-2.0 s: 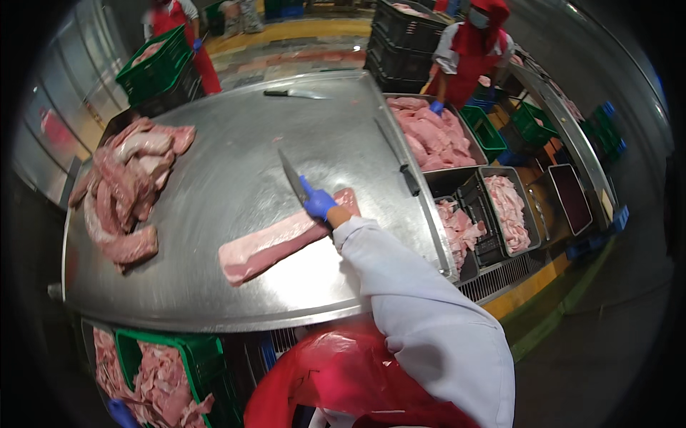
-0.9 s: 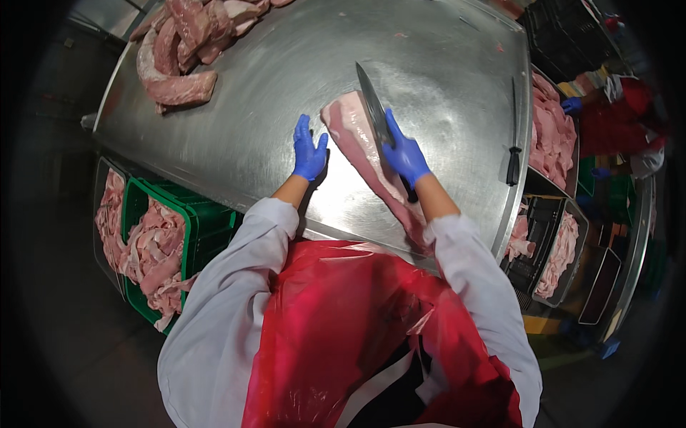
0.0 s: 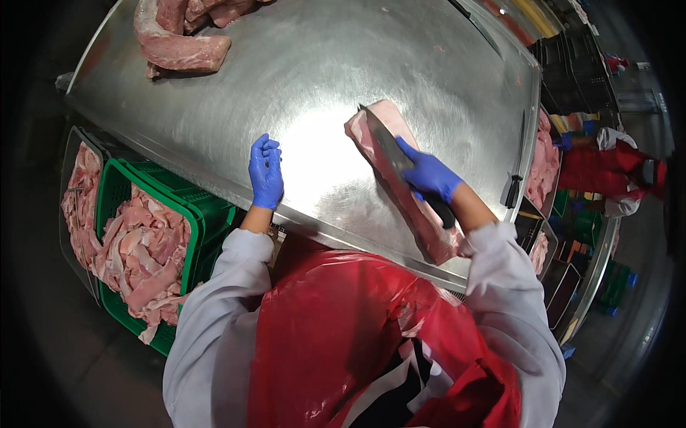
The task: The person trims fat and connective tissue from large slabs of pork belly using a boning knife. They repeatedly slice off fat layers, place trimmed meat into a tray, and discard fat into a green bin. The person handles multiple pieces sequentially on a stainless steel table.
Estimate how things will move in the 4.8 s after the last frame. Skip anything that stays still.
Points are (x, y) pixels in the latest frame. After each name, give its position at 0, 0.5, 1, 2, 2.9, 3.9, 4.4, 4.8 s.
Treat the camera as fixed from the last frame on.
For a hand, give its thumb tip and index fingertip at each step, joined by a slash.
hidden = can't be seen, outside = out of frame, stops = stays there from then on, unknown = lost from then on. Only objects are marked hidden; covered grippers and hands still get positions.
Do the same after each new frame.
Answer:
black-handled knife: (397, 158) (404, 197) (380, 143) (387, 172) (386, 182) (405, 205) (450, 219) (481, 183)
long pork loin: (402, 184) (402, 184) (395, 190) (411, 193) (401, 186) (410, 197) (410, 197) (427, 186)
small meat trimming: hidden hidden hidden (346, 166) (351, 182) (340, 149) (130, 255) hidden
left hand: (279, 150)/(271, 135) (286, 139)/(277, 132) (338, 143)/(335, 145) (333, 157)/(330, 158) (336, 191)/(332, 179) (329, 159)/(325, 151) (133, 265)/(120, 260) (375, 172)/(373, 136)
right hand: (405, 170)/(397, 138) (416, 210)/(400, 175) (388, 162)/(385, 127) (399, 175)/(371, 161) (411, 209)/(396, 182) (427, 214)/(404, 199) (448, 246)/(457, 218) (475, 195)/(495, 177)

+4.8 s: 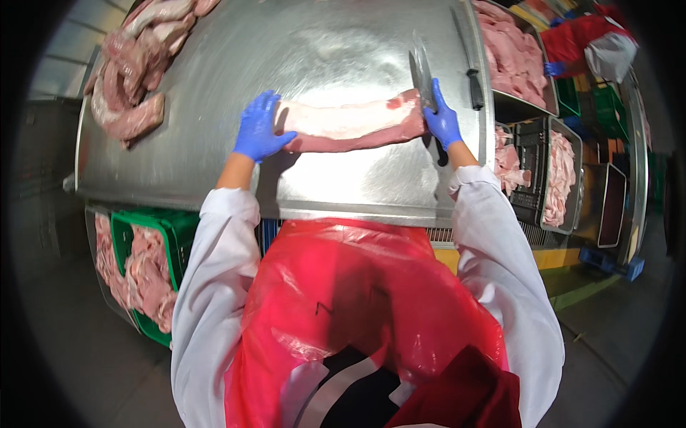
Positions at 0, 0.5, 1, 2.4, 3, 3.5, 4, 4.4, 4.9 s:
black-handled knife: (427, 96) (415, 92) (418, 146) (389, 111) (378, 139) (363, 131) (350, 170) (377, 107) (356, 103)
long pork loin: (348, 123) (349, 138) (354, 134) (350, 129) (329, 130) stops
wide pale fat strip: hidden hidden hidden (378, 95) (356, 101) (348, 96) (306, 89) (326, 123) (315, 126)
left hand: (287, 135)/(271, 106) (337, 159)/(331, 131) (342, 154)/(338, 129) (381, 95)/(368, 96) (379, 79)/(368, 83) (369, 62)/(365, 68) (292, 59)/(291, 65) (312, 137)/(309, 115) (307, 115)/(305, 102)
right hand: (427, 111)/(438, 82) (422, 125)/(426, 93) (422, 157)/(432, 125) (390, 135)/(400, 105) (378, 149)/(383, 117) (361, 141)/(365, 109) (363, 190)/(362, 162) (374, 130)/(382, 100) (358, 120)/(365, 88)

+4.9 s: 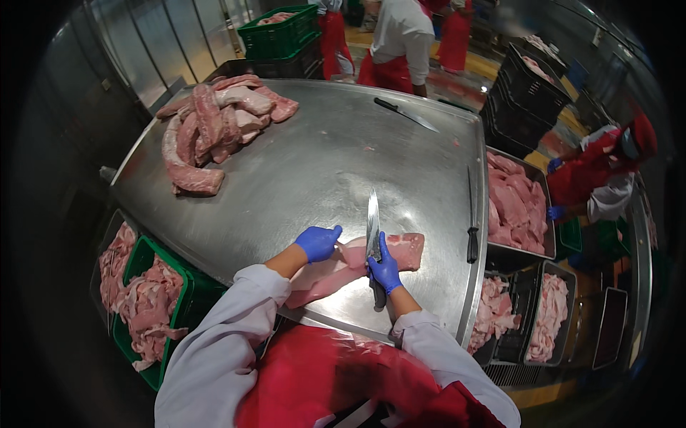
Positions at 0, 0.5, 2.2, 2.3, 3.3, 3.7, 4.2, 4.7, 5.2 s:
black-handled knife: (373, 244) (359, 245) (309, 294) (309, 295) (278, 299) (356, 250) (409, 264) (402, 269) (428, 276)
long pork loin: (345, 265) (345, 265) (345, 265) (345, 265) (345, 265) (345, 265) (349, 259) (356, 265) (369, 264)
wide pale fat strip: (337, 255) (334, 255) (283, 254) (282, 254) (282, 237) (509, 285) hidden hidden hidden
left hand: (333, 244)/(334, 233) (339, 233)/(345, 224) (296, 219)/(305, 217) (294, 217)/(302, 215) (322, 138)/(334, 141) (483, 206)/(501, 175) (298, 272)/(291, 253) (316, 280)/(309, 265) (395, 240)/(385, 230)
right hand: (371, 259)/(383, 234) (357, 253)/(366, 226) (311, 300)/(315, 272) (312, 307)/(315, 279) (278, 306)/(277, 281) (351, 267)/(363, 240) (410, 278)/(416, 253) (397, 279)/(411, 257) (418, 293)/(441, 271)

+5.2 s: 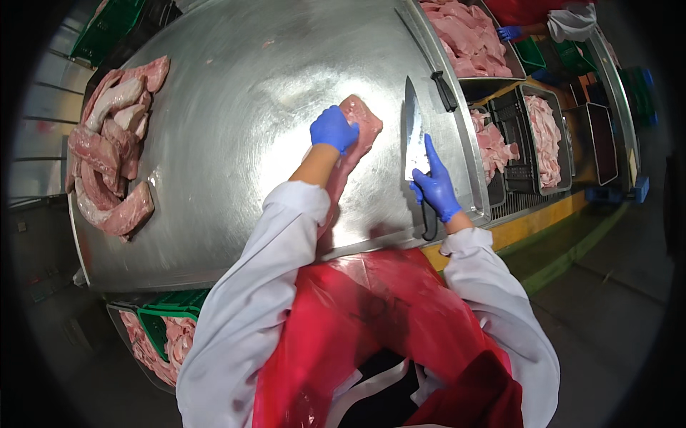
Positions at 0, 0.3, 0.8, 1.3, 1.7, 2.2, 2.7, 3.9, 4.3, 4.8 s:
black-handled knife: (416, 150) (375, 132) (340, 125) (349, 177) (350, 186) (321, 169) (332, 219) (313, 252) (295, 266) (348, 112)
long pork loin: (341, 166) (327, 171) (328, 173) (313, 181) stops
long narrow fat strip: hidden hidden hidden (309, 145) (304, 150) (301, 155) (271, 168) (194, 245) (230, 303) hidden
left hand: (354, 125)/(337, 119) (331, 123)/(323, 126) (332, 116)/(329, 123) (312, 108)/(310, 114) (304, 105)/(304, 109) (305, 106)/(306, 108) (250, 117)/(253, 119) (99, 224)/(98, 200) unknown
right hand: (414, 175)/(427, 138) (376, 153)/(385, 119) (343, 137)/(339, 110) (358, 191)/(345, 155) (356, 194)/(341, 161) (320, 170)/(312, 142) (341, 223)/(322, 197) (320, 251)/(294, 234) (316, 268)/(281, 255) (346, 123)/(351, 89)

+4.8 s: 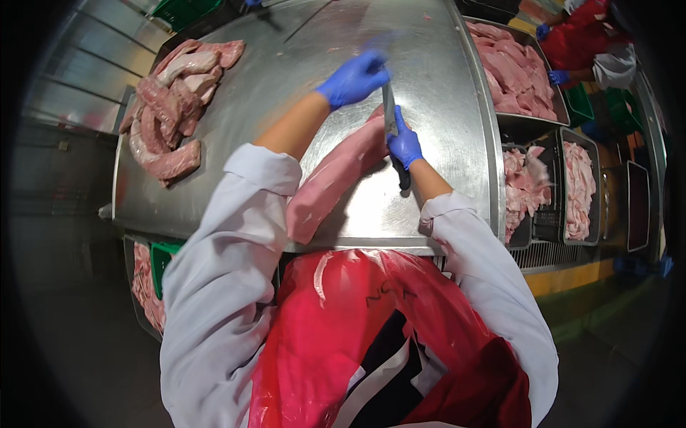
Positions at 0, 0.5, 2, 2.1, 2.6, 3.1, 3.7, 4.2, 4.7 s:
black-handled knife: (391, 121) (406, 132) (406, 155) (395, 131) (385, 129) (373, 180) (332, 175) (331, 228) (318, 220)
long pork loin: (343, 166) (358, 164) (364, 167) (365, 167) (356, 167) (339, 176) stops
long pink meat strip: hidden hidden hidden (385, 120) (385, 117) (355, 123) (326, 127) (244, 156) hidden
left hand: (391, 76)/(386, 67) (381, 128)/(377, 131) (383, 125)/(375, 130) (388, 123)/(381, 127) (388, 115)/(380, 120) (362, 105)/(361, 105) (338, 87)/(336, 87) (218, 61)/(222, 62) unknown
right hand: (388, 131)/(397, 102) (402, 149)/(417, 122) (410, 160)/(406, 135) (403, 144)/(401, 119) (387, 145)/(389, 118) (371, 178)/(369, 154) (342, 194)/(336, 166) (331, 230)/(323, 204) (328, 228)/(312, 202)

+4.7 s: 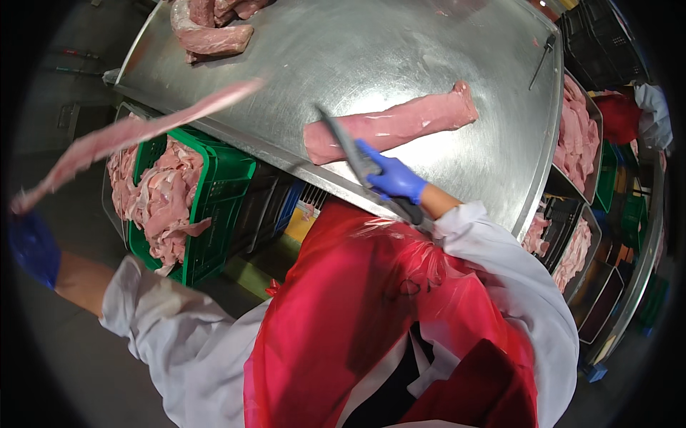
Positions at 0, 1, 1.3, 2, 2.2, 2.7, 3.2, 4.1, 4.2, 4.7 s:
black-handled knife: (360, 164) (403, 175) (463, 238) (510, 273) (516, 269) (524, 280) (520, 244) (478, 157) (473, 147) (477, 173)
long pork loin: (391, 125) (391, 125) (391, 125) (412, 105) (405, 108) (604, 111) hidden hidden hidden hidden
cut half of pork loin: hidden (342, 76) (356, 107) hidden hidden hidden hidden hidden hidden hidden
untrimmed pork loin: (199, 39) (199, 39) (199, 39) (199, 39) (199, 39) (199, 39) (199, 39) (191, 27) (192, 24) (292, 64)
right hand: (369, 177)/(361, 142) (412, 201)/(417, 170) (448, 259)/(473, 239) (496, 285)/(517, 274) (500, 282)/(522, 272) (507, 292)/(524, 288) (507, 263)/(530, 251) (464, 184)/(493, 157) (458, 176)/(486, 149) (455, 203)/(485, 179)

